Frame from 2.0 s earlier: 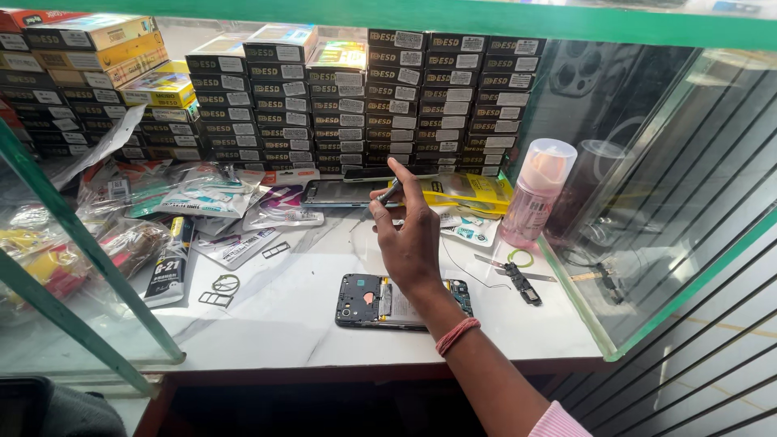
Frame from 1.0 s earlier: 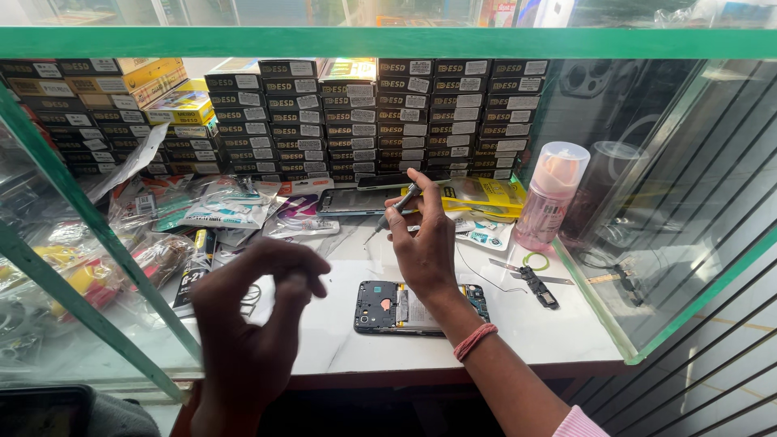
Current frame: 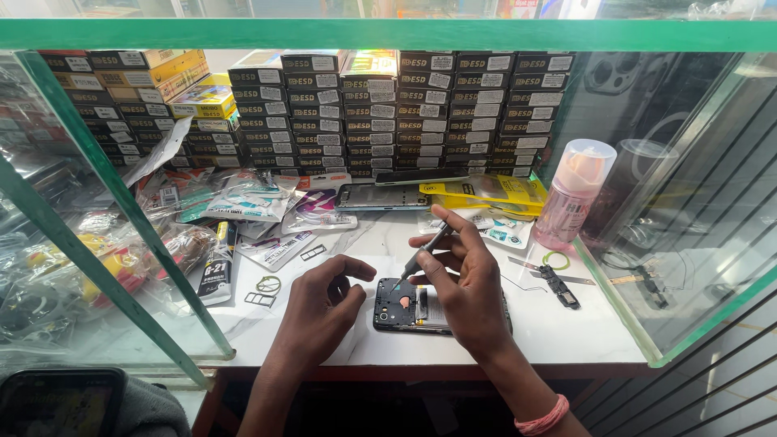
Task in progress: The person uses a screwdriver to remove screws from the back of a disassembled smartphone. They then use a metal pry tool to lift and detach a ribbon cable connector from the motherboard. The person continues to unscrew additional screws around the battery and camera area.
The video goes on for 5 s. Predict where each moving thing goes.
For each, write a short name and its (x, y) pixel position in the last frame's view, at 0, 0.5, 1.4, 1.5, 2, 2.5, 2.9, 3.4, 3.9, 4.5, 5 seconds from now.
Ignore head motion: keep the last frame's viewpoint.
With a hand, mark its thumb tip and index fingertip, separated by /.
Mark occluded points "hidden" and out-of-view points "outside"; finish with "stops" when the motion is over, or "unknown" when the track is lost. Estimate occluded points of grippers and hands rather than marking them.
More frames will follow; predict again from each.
grey precision screwdriver: (422, 254) (431, 257) (450, 248) (437, 252) (460, 246) (513, 244) (505, 257) (433, 270) (410, 271) (431, 257) (444, 255)
left hand: (356, 291)/(368, 276) (358, 287)/(371, 276) (401, 334)/(388, 261) (400, 335)/(387, 260) (401, 337)/(388, 257) (392, 336)/(389, 270) (378, 337)/(391, 268) (353, 297)/(373, 266) (350, 297)/(371, 269) (357, 284)/(354, 259) (354, 272)/(350, 256)
right hand: (424, 253)/(435, 206) (432, 260)/(443, 211) (444, 251)/(470, 207) (432, 258)/(455, 210) (458, 248)/(482, 210) (516, 247)/(540, 212) (509, 259)/(526, 224) (441, 269)/(453, 225) (412, 273)/(425, 229) (431, 260)/(452, 225) (443, 254)/(466, 229)

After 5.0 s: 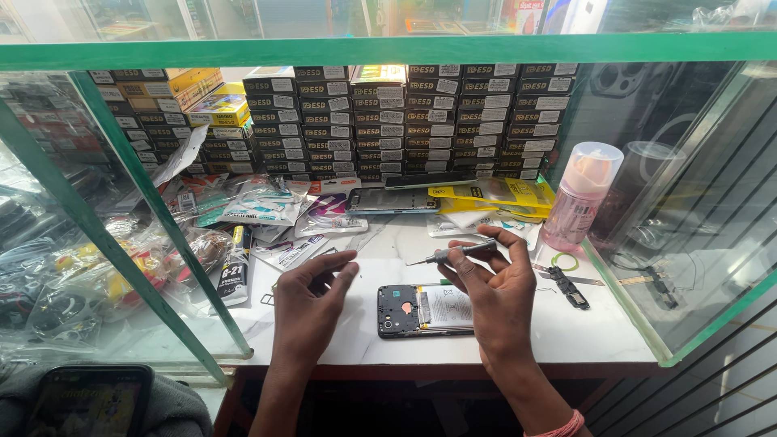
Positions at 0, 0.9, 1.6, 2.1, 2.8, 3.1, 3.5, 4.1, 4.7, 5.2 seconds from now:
grey precision screwdriver: (454, 255) (485, 204) (445, 249) stops
black phone speaker module: (568, 288) (568, 288) (569, 284) (569, 282) (496, 288) (503, 293) (504, 300) (490, 300) stops
left hand: (365, 273)/(361, 257) (352, 272)/(353, 258) (356, 274)/(354, 261) (358, 273)/(357, 261) (376, 285)/(366, 264) (416, 347)/(403, 274) (415, 344)/(397, 277) stops
right hand: (453, 255)/(475, 230) (479, 227)/(482, 193) (517, 263)/(519, 242) (580, 301)/(591, 286) (507, 299)/(514, 285) (516, 301)/(516, 284) (511, 308)/(508, 286) (504, 328)/(493, 299) (502, 324)/(492, 294) (512, 322)/(494, 288)

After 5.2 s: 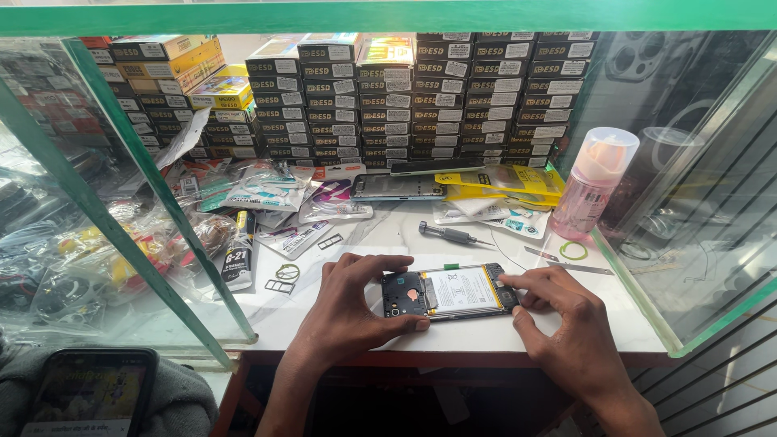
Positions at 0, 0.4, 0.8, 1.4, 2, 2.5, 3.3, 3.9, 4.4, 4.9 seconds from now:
opened smartphone with exposed battery: (448, 291) (447, 293) (447, 293) (450, 292) (457, 290) (448, 283) (445, 281) (423, 251) (415, 257) (415, 255)
black phone speaker module: (503, 286) (500, 287) (499, 285) (501, 285) (503, 286) (503, 280) (494, 276) (480, 244) hidden hidden
left hand: (425, 332)/(405, 267) (426, 334)/(404, 268) (425, 331)/(406, 267) (439, 328)/(425, 263) (495, 319)/(478, 272) (493, 305)/(492, 264) (496, 307)/(473, 251) (477, 271)/(479, 218) (476, 256)/(476, 239) (480, 255)/(477, 244)
right hand: (521, 310)/(504, 275) (522, 298)/(507, 281) (508, 295)/(508, 285) (505, 297)/(505, 275) (507, 294)/(500, 262) (505, 277)/(496, 259) (494, 268)/(500, 242) (481, 254)/(471, 240) (474, 267)/(464, 254) (474, 274)/(467, 267)

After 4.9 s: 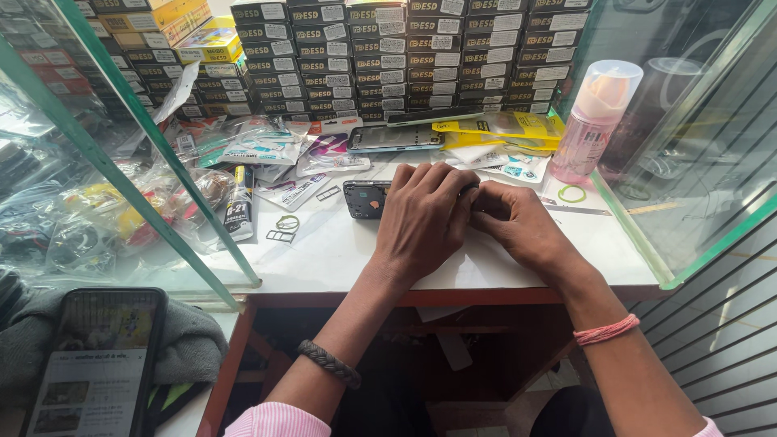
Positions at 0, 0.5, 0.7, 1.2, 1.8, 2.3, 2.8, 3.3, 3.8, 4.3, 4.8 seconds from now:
left hand: (473, 193)/(470, 183) (469, 194)/(473, 179) (469, 196)/(474, 180) (471, 195)/(477, 176) (463, 221)/(465, 159) (455, 204)/(458, 158) (472, 189)/(479, 164) (464, 177)/(471, 152) (467, 178)/(474, 150) (467, 179)/(473, 149) (469, 181)/(477, 156)
right hand: (468, 216)/(462, 210) (469, 215)/(459, 204) (469, 216)/(460, 207) (471, 215)/(461, 206) (471, 209)/(461, 201) (473, 208)/(463, 200) (470, 212)/(460, 209) (466, 224)/(456, 208) (466, 224)/(457, 211) (464, 233)/(457, 209) (465, 227)/(457, 217)

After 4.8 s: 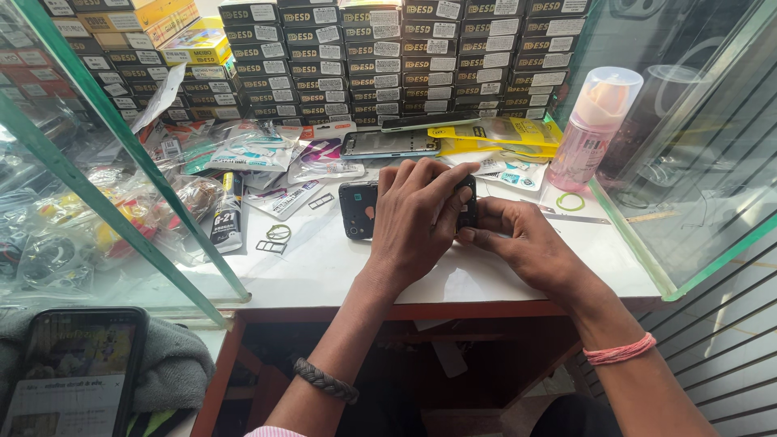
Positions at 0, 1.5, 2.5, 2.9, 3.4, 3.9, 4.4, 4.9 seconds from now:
grey precision screwdriver: hidden (445, 190) (449, 168) (470, 152) (423, 171) (401, 163) (462, 159) (521, 189)
opened smartphone with exposed battery: (407, 210) (428, 238) (420, 241) stops
black phone speaker module: (467, 205) hidden (475, 235) stops
left hand: (465, 192)/(473, 166) (424, 279)/(402, 201) (353, 190)/(353, 217) (367, 196)/(367, 217) (354, 193)/(352, 199) (357, 198)/(355, 201) (404, 228)/(388, 189) (424, 277)/(417, 238)
right hand: (461, 238)/(453, 227) (458, 230)/(466, 209) (445, 181)/(452, 169) (459, 165)/(475, 149) (421, 177)/(432, 132) (401, 167)/(411, 139) (471, 158)/(481, 137) (522, 185)/(536, 159)

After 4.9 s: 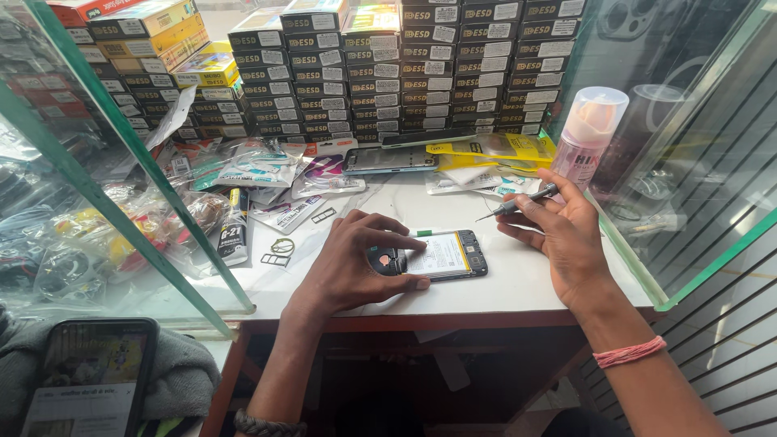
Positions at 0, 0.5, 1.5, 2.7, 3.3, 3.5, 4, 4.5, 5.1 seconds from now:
grey precision screwdriver: (520, 203) (513, 217) (498, 219) (500, 218) (500, 217) (500, 216) (500, 215) (496, 211) (471, 200)
right hand: (521, 199)/(534, 173) (519, 212)/(528, 180) (499, 215)/(509, 184) (501, 215)/(511, 184) (501, 215)/(511, 183) (502, 215)/(512, 181) (500, 214)/(512, 177) (490, 219)/(508, 166) (461, 219)/(470, 152)

